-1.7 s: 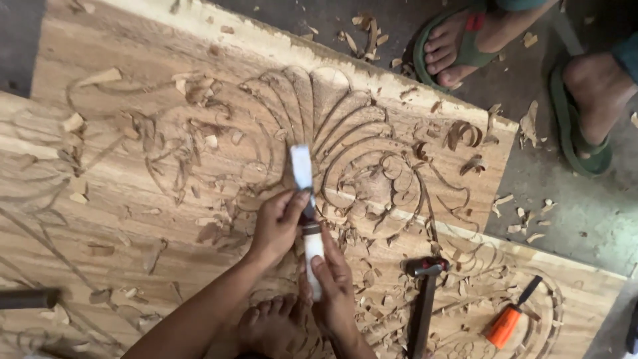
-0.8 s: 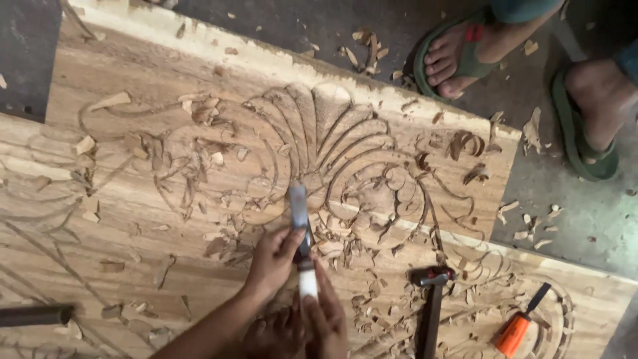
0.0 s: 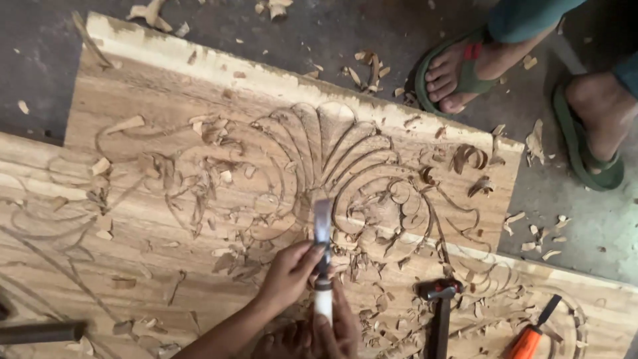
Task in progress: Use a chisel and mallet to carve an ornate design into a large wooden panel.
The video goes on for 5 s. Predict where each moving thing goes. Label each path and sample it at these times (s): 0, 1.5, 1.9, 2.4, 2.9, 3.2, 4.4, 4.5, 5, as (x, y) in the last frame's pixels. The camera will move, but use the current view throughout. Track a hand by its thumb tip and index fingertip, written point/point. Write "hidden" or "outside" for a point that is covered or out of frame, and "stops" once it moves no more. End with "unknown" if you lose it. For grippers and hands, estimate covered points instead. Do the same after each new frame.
white-handled chisel: (323, 269) (371, 245) (306, 266) (302, 269) (309, 271) (302, 269) (342, 258) (322, 265) (298, 273)
left hand: (321, 247)/(329, 253) (326, 191)/(309, 151) (300, 249)/(306, 248) (300, 247)/(310, 247) (308, 250)/(317, 256) (299, 245)/(310, 250) (268, 167)/(262, 151) (281, 208)/(285, 204) (295, 255)/(303, 254)
right hand: (320, 316)/(332, 279) (361, 284)/(381, 249) (301, 310)/(318, 277) (295, 310)/(314, 276) (303, 311)/(320, 276) (293, 309)/(313, 276) (328, 304)/(349, 274) (311, 310)/(331, 279) (287, 314)/(309, 280)

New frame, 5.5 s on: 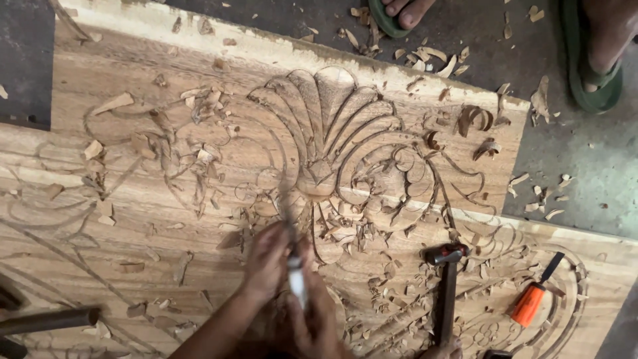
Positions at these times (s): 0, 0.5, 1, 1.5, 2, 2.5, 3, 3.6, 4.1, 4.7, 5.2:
white-handled chisel: (293, 254) (299, 251) (298, 252) (311, 234) (299, 249) (298, 249) (299, 249) (304, 237) (284, 235) (315, 252) (312, 242)
left hand: (293, 231)/(302, 233) (294, 231)/(303, 229) (295, 228)/(304, 227) (304, 217)/(315, 222) (295, 226)/(304, 227) (295, 224)/(306, 223) (295, 225)/(304, 224) (297, 216)/(306, 217) (268, 223)/(284, 227) (302, 218)/(306, 218) (300, 207)/(303, 205)
right hand: (293, 297)/(307, 263) (291, 293)/(310, 258) (288, 289)/(311, 255) (299, 283)/(319, 248) (289, 289)/(310, 250) (288, 290)/(309, 255) (285, 288)/(310, 251) (298, 279)/(315, 241) (298, 297)/(305, 259) (324, 292)/(327, 255) (314, 284)/(322, 249)

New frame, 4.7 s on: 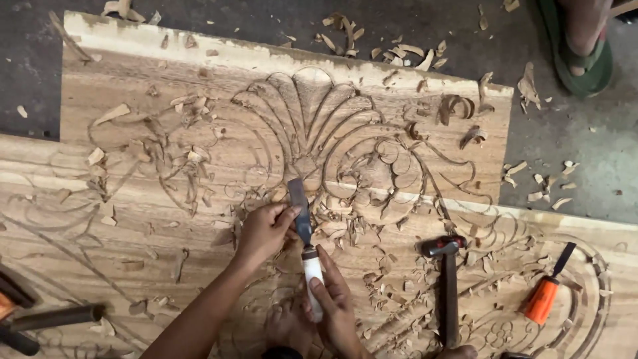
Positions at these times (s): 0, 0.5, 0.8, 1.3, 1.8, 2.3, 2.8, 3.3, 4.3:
white-handled chisel: (307, 246) (303, 236) (300, 235) (311, 215) (322, 254) (316, 250) (344, 239) (323, 250) (329, 242)
left hand: (294, 214)/(299, 215) (291, 202)/(296, 202) (288, 206)/(295, 202) (299, 192)/(308, 194) (302, 224)/(302, 230) (301, 218)/(305, 221) (316, 237)/(322, 225) (313, 223)/(322, 227) (316, 216)/(326, 218)
right hand: (313, 283)/(319, 249) (303, 274)/(313, 243) (299, 277)/(311, 244) (309, 253)/(324, 220) (331, 287)/(333, 256) (326, 281)/(326, 250) (348, 277)/(350, 247) (328, 287)/(335, 255) (337, 276)/(337, 245)

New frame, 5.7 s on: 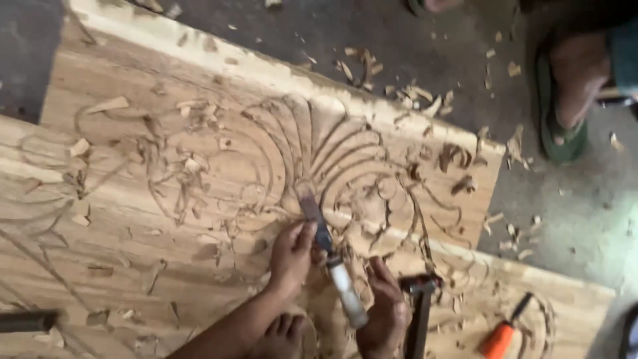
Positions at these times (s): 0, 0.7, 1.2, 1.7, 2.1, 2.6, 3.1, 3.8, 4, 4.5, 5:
white-handled chisel: (330, 254) (331, 246) (333, 239) (366, 249) (350, 254) (335, 255) (336, 251) (335, 244) (334, 240) (339, 255) (324, 260)
left hand: (313, 225)/(321, 229) (313, 219)/(322, 224) (311, 219)/(319, 230) (303, 194)/(291, 158) (289, 193)/(293, 190) (321, 237)/(328, 238) (321, 236)/(329, 232) (318, 224)/(323, 231) (315, 219)/(323, 226) (313, 235)/(321, 236) (316, 229)/(319, 231)
right hand: (395, 300)/(372, 275) (399, 292)/(387, 280) (352, 288)/(358, 253) (371, 304)/(378, 264) (358, 298)/(361, 264) (347, 297)/(350, 262) (348, 290)/(350, 256) (400, 279)/(374, 255) (379, 270)/(368, 249) (347, 301)/(351, 263) (332, 296)/(336, 264)

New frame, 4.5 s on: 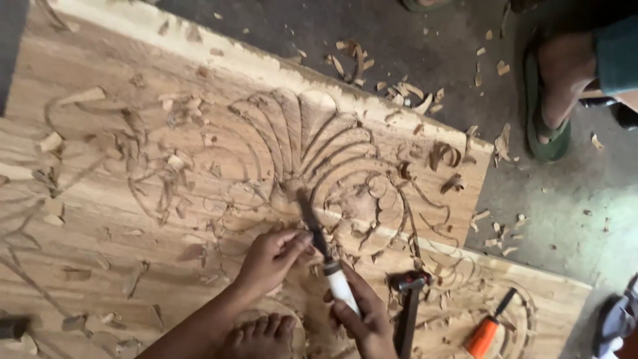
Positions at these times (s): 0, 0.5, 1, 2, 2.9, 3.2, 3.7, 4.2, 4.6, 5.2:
white-handled chisel: (327, 257) (312, 262) (313, 259) (314, 262) (313, 243) (335, 225) (312, 257) (319, 251) (308, 269) (308, 260)
left hand: (301, 237)/(309, 238) (304, 231)/(307, 232) (304, 227)/(309, 228) (303, 234)/(308, 235) (300, 198)/(308, 199) (302, 178)/(287, 163) (298, 241)/(304, 239) (302, 231)/(312, 232) (286, 238)/(298, 246) (298, 228)/(297, 229)
right hand: (335, 304)/(339, 264) (320, 299)/(324, 265) (321, 297)/(323, 264) (322, 301)/(325, 268) (321, 275)/(322, 241) (340, 266)/(343, 225) (323, 295)/(324, 262) (332, 290)/(332, 254) (325, 307)/(323, 268) (319, 298)/(321, 265)

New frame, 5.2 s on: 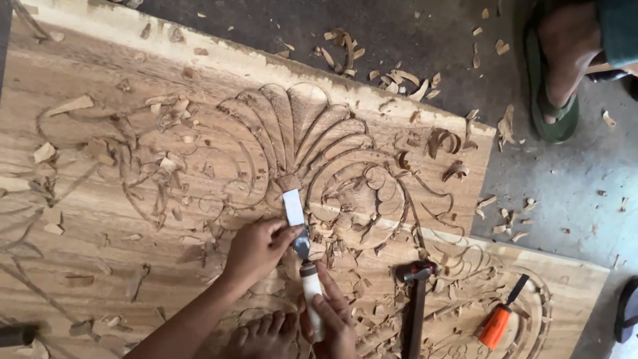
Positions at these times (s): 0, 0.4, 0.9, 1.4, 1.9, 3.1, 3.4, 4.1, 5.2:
white-handled chisel: (305, 259) (304, 259) (305, 263) (317, 245) (313, 266) (342, 249) (343, 250) (376, 227) (401, 220)
left hand: (294, 228)/(293, 229) (293, 227)/(296, 227) (295, 227)/(296, 229) (302, 209)/(306, 212) (298, 246)/(301, 246) (302, 248)/(302, 232) (301, 239)/(301, 217) (265, 184)/(260, 146) (148, 66)/(135, 38)
right hand: (316, 297)/(318, 264) (316, 297)/(317, 265) (314, 297)/(316, 264) (319, 282)/(323, 248) (322, 304)/(323, 271) (342, 290)/(350, 258) (340, 291)/(346, 260) (355, 261)/(361, 251) (374, 231)/(389, 225)

